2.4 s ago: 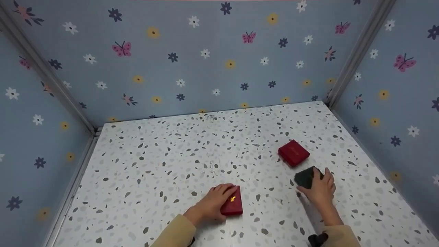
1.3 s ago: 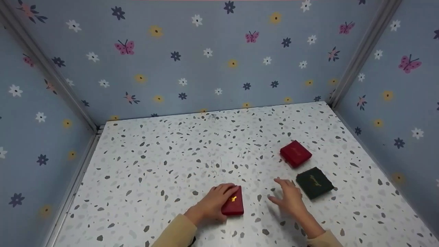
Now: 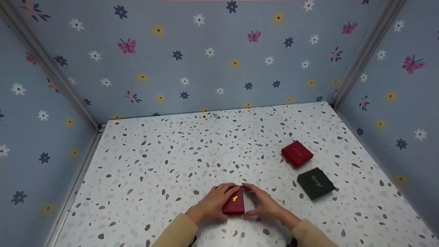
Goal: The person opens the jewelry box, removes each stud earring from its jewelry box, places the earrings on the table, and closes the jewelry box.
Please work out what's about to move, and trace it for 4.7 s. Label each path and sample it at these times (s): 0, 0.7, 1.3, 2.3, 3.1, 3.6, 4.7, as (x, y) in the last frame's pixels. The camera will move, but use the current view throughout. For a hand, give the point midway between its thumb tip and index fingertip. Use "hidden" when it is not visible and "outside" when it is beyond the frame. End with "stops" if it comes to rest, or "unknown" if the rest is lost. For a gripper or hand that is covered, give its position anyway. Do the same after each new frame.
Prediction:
red jewelry box lid with gold lettering: (230, 200) (230, 199) (230, 199) (230, 198) (226, 197) (212, 199) (198, 201)
left hand: (229, 198) (229, 198) (229, 198) (229, 197) (223, 195) (212, 197) (199, 199)

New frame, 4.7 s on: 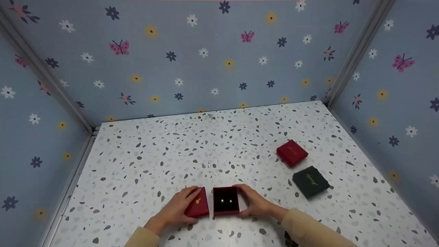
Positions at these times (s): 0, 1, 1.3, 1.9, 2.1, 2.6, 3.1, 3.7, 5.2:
small stud earring: (222, 201) (222, 201) (222, 201) (222, 201) (222, 201) (222, 201) (222, 201) (222, 201) (222, 188)
left hand: (195, 200) (196, 200) (198, 199) (210, 192) (213, 191) (215, 192) (218, 196) (219, 197) (218, 184)

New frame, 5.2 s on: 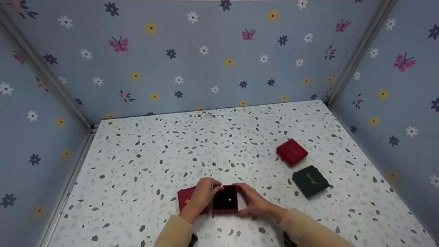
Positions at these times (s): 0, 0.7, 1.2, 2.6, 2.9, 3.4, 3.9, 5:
small stud earring: (222, 187) (222, 171) (220, 164) hidden hidden hidden hidden hidden
left hand: (218, 183) (218, 167) (215, 159) (211, 156) (211, 155) (212, 155) (216, 149) (220, 164)

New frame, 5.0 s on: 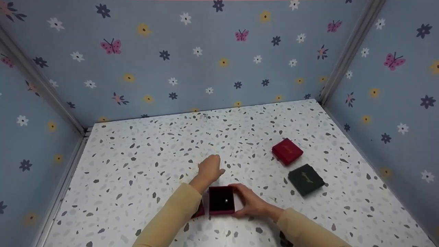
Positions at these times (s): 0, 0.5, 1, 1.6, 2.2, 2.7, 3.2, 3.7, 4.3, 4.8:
small stud earring: (226, 200) (226, 200) (226, 200) hidden hidden (226, 201) (228, 201) (228, 197) (226, 185) (224, 171)
left hand: (216, 165) (219, 176) (222, 189) (223, 196) (223, 197) (223, 197) (223, 196) (223, 192) (221, 180) (217, 168)

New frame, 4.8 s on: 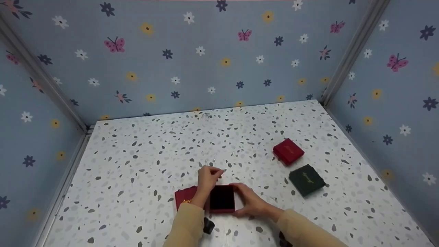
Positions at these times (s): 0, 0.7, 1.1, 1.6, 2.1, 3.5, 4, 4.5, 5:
small stud earring: (225, 170) (218, 162) (217, 165) (217, 168) (217, 168) hidden hidden hidden hidden
left hand: (218, 167) (212, 161) (210, 162) (209, 164) (209, 163) (200, 170) (197, 178) (195, 187) (196, 195)

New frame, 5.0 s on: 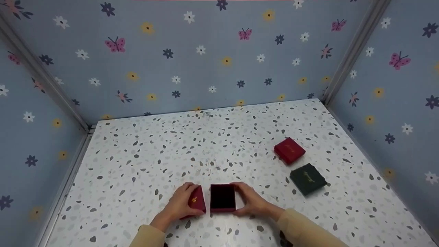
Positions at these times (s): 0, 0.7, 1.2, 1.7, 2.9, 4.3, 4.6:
red jewelry box lid with gold lettering: (192, 201) (194, 199) (198, 198) (207, 195) (225, 194) (222, 197) (222, 197)
left hand: (197, 195) (196, 195) (200, 195) (209, 192) (228, 191) stops

